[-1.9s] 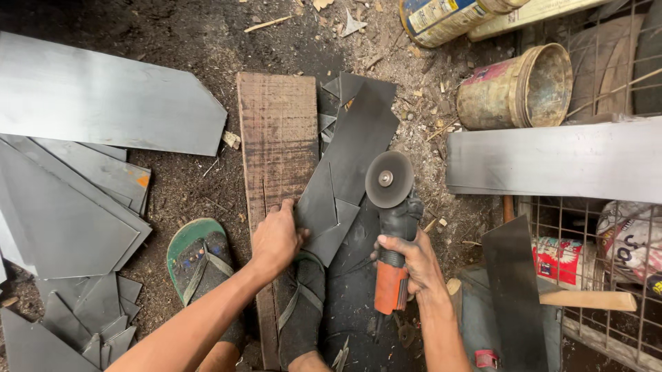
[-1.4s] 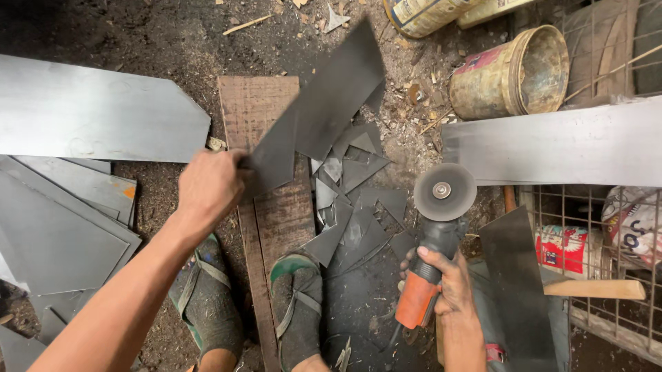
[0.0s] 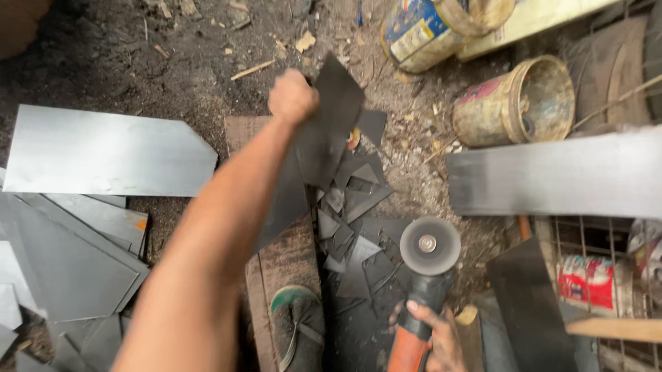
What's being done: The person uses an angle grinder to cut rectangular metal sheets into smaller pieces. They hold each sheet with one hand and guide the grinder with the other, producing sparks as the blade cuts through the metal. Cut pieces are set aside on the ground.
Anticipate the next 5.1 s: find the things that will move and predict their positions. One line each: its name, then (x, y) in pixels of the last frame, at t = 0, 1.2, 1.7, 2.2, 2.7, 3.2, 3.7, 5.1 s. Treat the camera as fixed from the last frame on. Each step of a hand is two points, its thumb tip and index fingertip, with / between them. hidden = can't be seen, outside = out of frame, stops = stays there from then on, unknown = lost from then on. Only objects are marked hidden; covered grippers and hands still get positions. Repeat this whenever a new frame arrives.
orange and black angle grinder: (424, 292) (361, 251) (358, 252) (360, 249) (356, 259) (405, 282) (386, 295) (371, 278)
dark gray rectangular metal sheet: (329, 119) (132, 279) (130, 282) (131, 283) (135, 281) (222, 229) (252, 217) (258, 214)
left hand: (307, 89)/(303, 81) (154, 319)/(154, 318) (156, 319)/(152, 325) (157, 321)/(153, 327) (160, 319)/(161, 321) (223, 265)/(228, 259) (226, 200)/(204, 182) (243, 193)/(231, 176)
right hand: (415, 307)/(411, 299) (346, 272)/(355, 247) (343, 272)/(352, 248) (345, 272)/(357, 246) (343, 277)/(348, 258) (389, 291)/(396, 279) (374, 314)/(381, 290) (359, 302)/(368, 274)

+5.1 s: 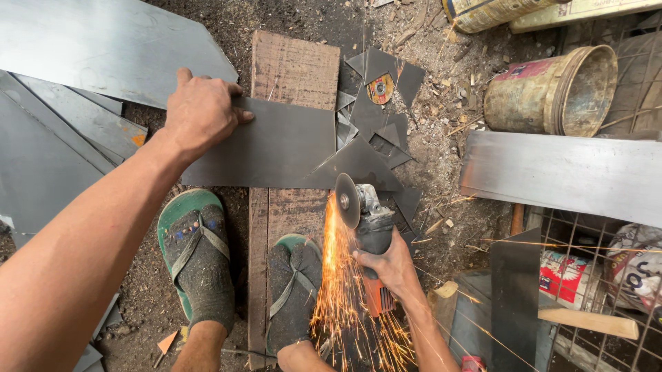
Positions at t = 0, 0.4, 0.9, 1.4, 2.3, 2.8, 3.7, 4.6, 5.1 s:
orange and black angle grinder: (372, 234) (372, 228) (373, 219) (373, 211) (374, 201) (373, 205) (371, 230) (372, 228) (369, 224)
left hand: (252, 117)/(239, 95) (250, 117)/(240, 95) (250, 119)/(240, 98) (252, 119)/(241, 97) (252, 121)/(241, 100) (249, 123)/(240, 100) (252, 123)/(241, 108) stops
right hand: (357, 255)/(369, 230) (352, 252)/(367, 226) (354, 245)/(366, 222) (354, 240)/(370, 212) (355, 229)/(368, 203) (355, 234)/(367, 212) (352, 255)/(366, 231) (356, 254)/(366, 231) (351, 251)/(365, 228)

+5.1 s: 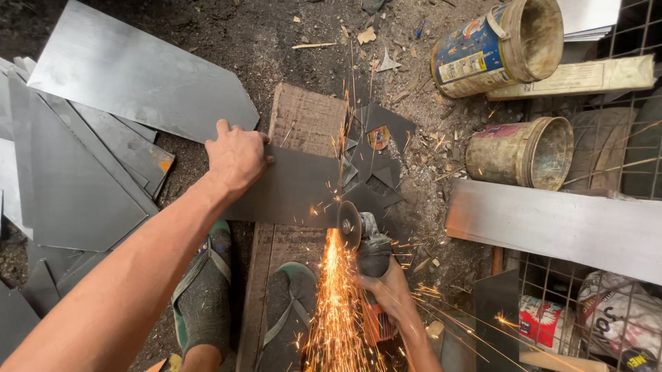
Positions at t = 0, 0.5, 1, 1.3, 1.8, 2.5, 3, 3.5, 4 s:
orange and black angle grinder: (371, 257) (371, 251) (370, 251) (366, 254) (366, 255) (375, 263) (418, 305) (420, 283) (381, 267)
dark gray rectangular metal sheet: (281, 187) (282, 186) (283, 187) (282, 188) (282, 188) (285, 189) (267, 186) stops
triangular metal offcut: hidden hidden hidden hidden hidden (350, 275) (350, 275) (396, 181) outside
left hand: (272, 162)/(264, 147) (271, 161)/(263, 149) (271, 161)/(266, 148) (272, 161)/(267, 148) (272, 162)/(267, 148) (275, 164)/(266, 146) (384, 223)/(395, 209) (396, 165)/(412, 143) outside
right hand: (354, 282)/(367, 261) (354, 274)/(366, 254) (353, 276)/(364, 258) (352, 276)/(361, 256) (352, 274)/(363, 255) (362, 281)/(369, 262) (404, 311)/(393, 315) (389, 286)/(373, 292) (369, 274)/(351, 284)

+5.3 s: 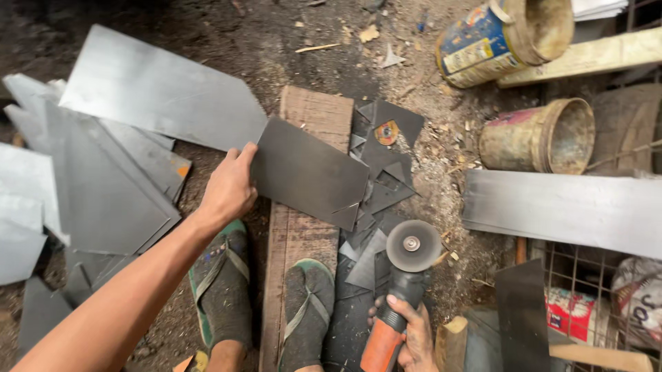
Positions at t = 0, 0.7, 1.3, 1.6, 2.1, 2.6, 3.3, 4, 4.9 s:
orange and black angle grinder: (401, 289) (394, 284) (385, 281) (383, 281) (384, 279) (384, 275) (385, 265) (385, 254) (385, 240)
dark gray rectangular metal sheet: (307, 173) (344, 180) (345, 178) (345, 178) (345, 180) (346, 179) stops
left hand: (248, 183)/(255, 146) (316, 205)/(318, 154) (320, 207)/(318, 172) (319, 201)/(319, 170) (317, 195)/(321, 169) (320, 207)/(321, 172) (318, 200)/(321, 172) (319, 199)/(320, 172) (314, 196)/(319, 172)
right hand: (392, 298)/(386, 297) (380, 299)/(385, 282) (375, 299)/(383, 270) (372, 300)/(380, 271) (369, 302)/(381, 272) (367, 302)/(379, 276) (370, 291)/(380, 263) (367, 281)/(379, 253) (368, 267)/(379, 244)

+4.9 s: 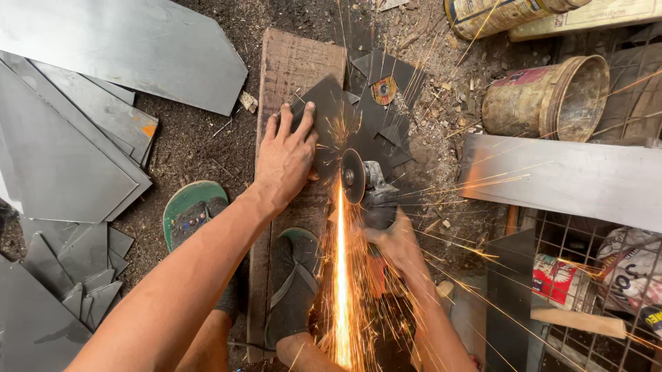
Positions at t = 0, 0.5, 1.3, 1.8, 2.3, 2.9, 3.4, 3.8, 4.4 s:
orange and black angle grinder: (379, 207) (379, 200) (380, 181) (381, 174) (381, 162) (382, 148) (383, 136) (382, 131) (383, 140)
dark gray rectangular metal sheet: (337, 134) (338, 132) (333, 128) (333, 130) (332, 128) (331, 123) (329, 120) (329, 120) (332, 127)
left hand: (303, 158)/(309, 131) (300, 153)/(309, 130) (315, 173)/(314, 128) (308, 161)/(314, 129) (309, 156)/(315, 130) (306, 153)/(314, 129) (301, 150)/(315, 127) (305, 154)/(318, 127) (310, 157)/(317, 132)
right hand: (359, 234)/(372, 210) (360, 225)/(375, 197) (365, 208)/(376, 187) (360, 199)/(377, 174) (367, 192)/(378, 171) (366, 175)/(377, 157) (363, 163)/(376, 139) (365, 158)/(382, 136) (365, 166)/(383, 142)

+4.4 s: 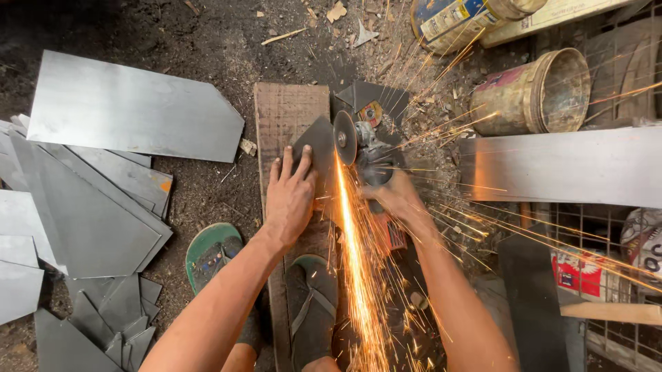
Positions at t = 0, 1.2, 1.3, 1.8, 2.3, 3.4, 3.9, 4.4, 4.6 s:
orange and black angle grinder: (373, 167) (388, 259) (388, 252) (389, 263) (392, 278) (390, 271) (387, 264) stops
dark gray rectangular metal sheet: (324, 163) (339, 180) (339, 177) (340, 179) (339, 180) stops
left hand: (307, 193)/(311, 170) (316, 205)/(314, 174) (317, 210)/(314, 175) (314, 200)/(314, 177) (314, 199)/(313, 176) (317, 208)/(312, 178) (313, 200)/(313, 176) (315, 208)/(312, 177) (315, 207)/(312, 178)
right hand: (360, 194)/(374, 168) (378, 289)/(385, 260) (376, 282)/(382, 252) (379, 297)/(389, 264) (383, 307)/(391, 277) (377, 298)/(386, 274) (376, 295)/(385, 272) (373, 292)/(381, 266) (375, 290)/(383, 265)

